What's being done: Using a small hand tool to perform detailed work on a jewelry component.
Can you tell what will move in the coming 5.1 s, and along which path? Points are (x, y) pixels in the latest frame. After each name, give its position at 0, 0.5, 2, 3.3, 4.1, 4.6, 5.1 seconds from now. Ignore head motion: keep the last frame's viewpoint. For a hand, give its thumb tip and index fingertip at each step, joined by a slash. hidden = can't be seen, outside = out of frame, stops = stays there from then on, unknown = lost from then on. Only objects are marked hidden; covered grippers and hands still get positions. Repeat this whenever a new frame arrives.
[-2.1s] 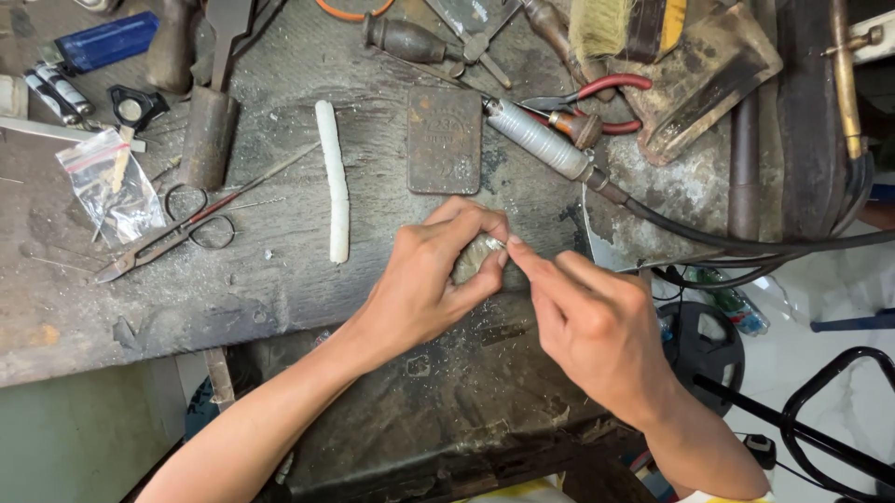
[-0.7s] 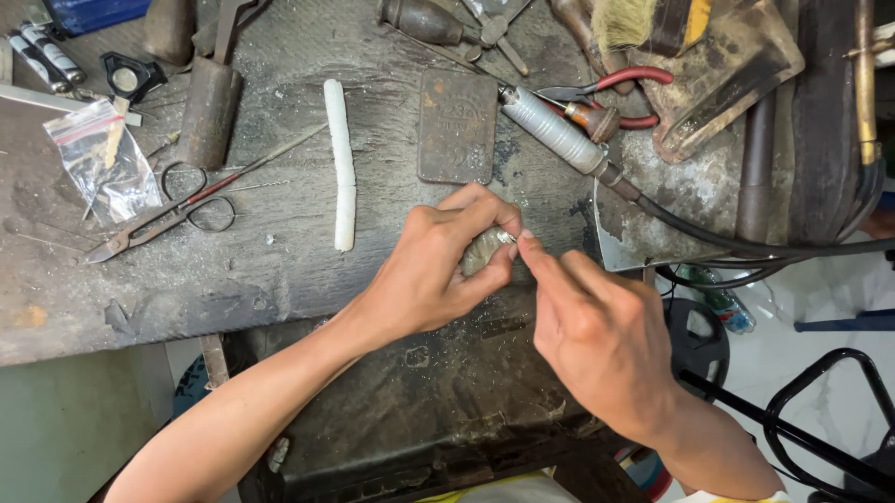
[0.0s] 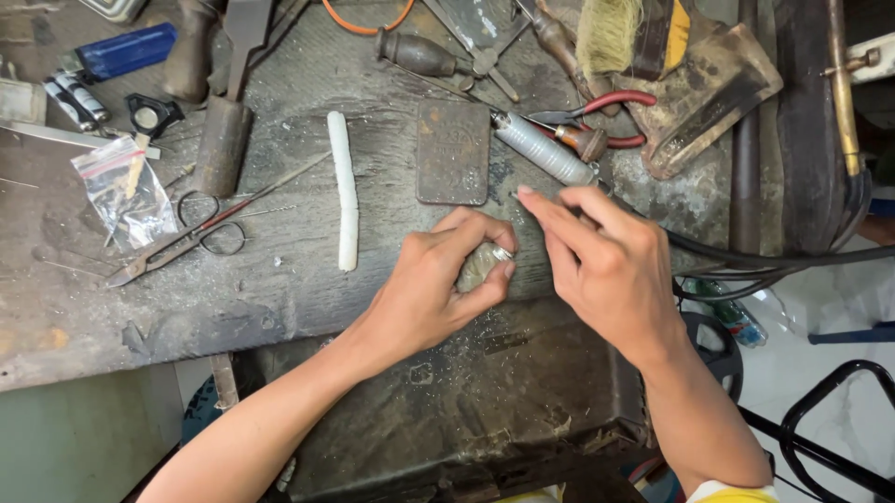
small pointed hand tool: (519, 198) hidden (531, 228) (519, 259) stops
right hand: (550, 213)/(523, 193) (524, 199)/(480, 182) (547, 237)/(532, 216) (543, 266)/(524, 251) (543, 266)/(522, 250) (542, 281)/(519, 252) (547, 278)/(516, 252)

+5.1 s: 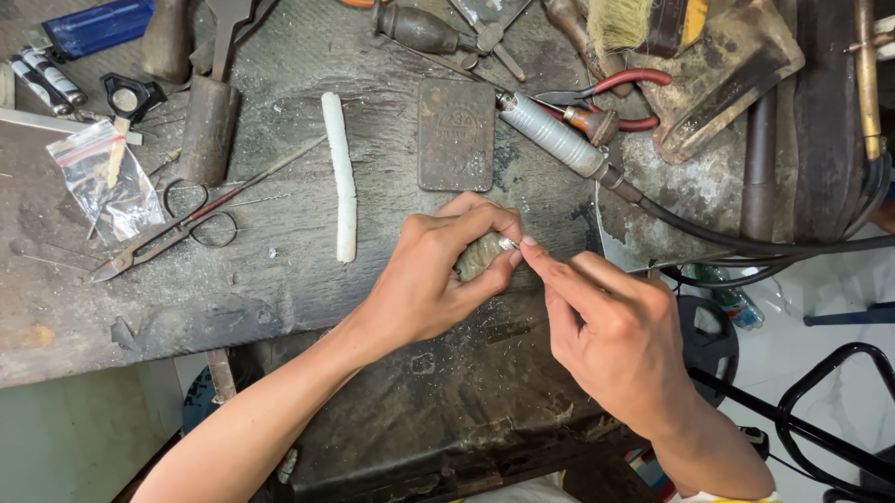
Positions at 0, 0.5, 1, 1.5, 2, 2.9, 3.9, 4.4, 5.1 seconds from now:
small pointed hand tool: (520, 247) (516, 248) (535, 214) (537, 213) (538, 212) (549, 213) (543, 218) (541, 218) (534, 251)
right hand: (553, 269)/(521, 242) (545, 279)/(524, 241) (565, 231)/(539, 202) (530, 187)/(487, 161) (566, 233)/(542, 204) (575, 222)/(543, 203) (563, 227)/(544, 208) (560, 226)/(545, 209) (554, 262)/(541, 242)

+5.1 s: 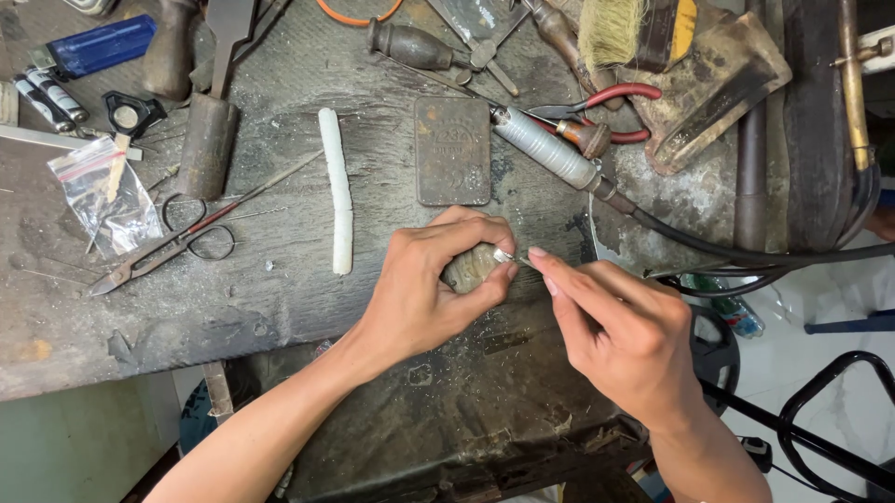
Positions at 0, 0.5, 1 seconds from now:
right hand: (548, 274)/(535, 254) (541, 270)/(517, 251) (542, 274)/(515, 250)

